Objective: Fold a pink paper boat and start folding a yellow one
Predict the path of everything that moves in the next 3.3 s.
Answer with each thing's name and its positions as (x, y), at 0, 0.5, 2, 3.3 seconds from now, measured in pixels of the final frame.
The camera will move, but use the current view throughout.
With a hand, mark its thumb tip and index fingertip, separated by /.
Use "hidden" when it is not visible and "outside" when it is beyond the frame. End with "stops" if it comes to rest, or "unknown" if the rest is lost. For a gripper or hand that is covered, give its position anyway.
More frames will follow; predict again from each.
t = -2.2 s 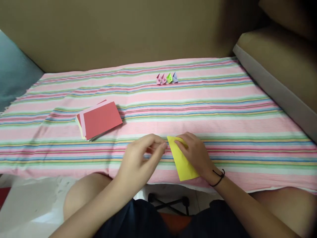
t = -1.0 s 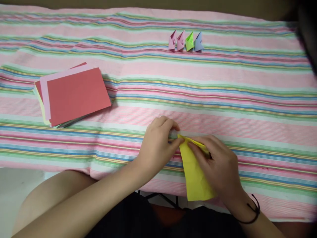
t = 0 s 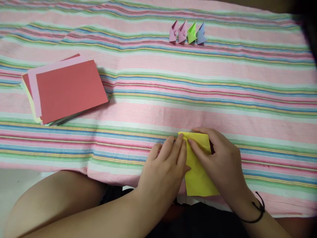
right hand: (193, 139)/(193, 131) (195, 134)/(200, 123) (200, 153)/(199, 131) (205, 158)/(191, 136)

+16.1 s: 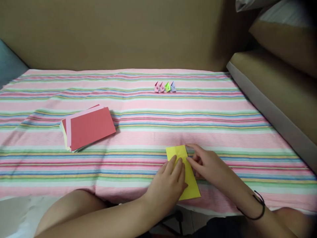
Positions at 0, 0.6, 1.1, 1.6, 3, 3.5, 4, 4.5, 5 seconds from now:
yellow folded paper: (183, 171) (185, 172) (183, 174) (183, 171) (182, 171) (182, 173) (179, 176) stops
left hand: (186, 181)/(185, 165) (183, 180)/(180, 163) (182, 179)/(178, 162) (182, 177)/(177, 159) (176, 171)/(178, 161) (176, 170)/(175, 157) (178, 168)/(173, 158) (178, 170)/(171, 144) (177, 170)/(172, 149)
right hand: (188, 157)/(183, 147) (185, 155)/(183, 153) (183, 159)/(178, 156) (185, 155)/(183, 151) (184, 152)/(183, 147) (183, 156)/(180, 153) (182, 168)/(176, 160) (181, 168)/(175, 161) (181, 169)/(175, 163)

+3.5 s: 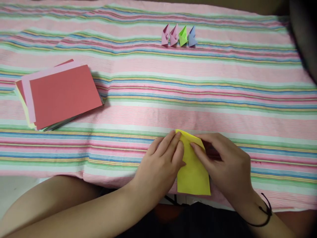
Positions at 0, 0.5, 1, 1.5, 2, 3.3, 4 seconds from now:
yellow folded paper: (192, 165) (189, 168) (187, 169) (188, 169) (199, 164) (191, 144) (190, 144)
left hand: (183, 159)/(183, 143) (187, 159)/(181, 146) (185, 159)/(179, 127) (185, 159)/(180, 133) (188, 149)/(183, 128) (176, 145)/(186, 139) (177, 149)/(176, 139)
right hand: (197, 144)/(192, 140) (191, 158)/(185, 148) (190, 159)/(183, 148) (191, 159)/(183, 151) (207, 146)/(200, 141) (190, 149)/(179, 142) (190, 149)/(179, 140)

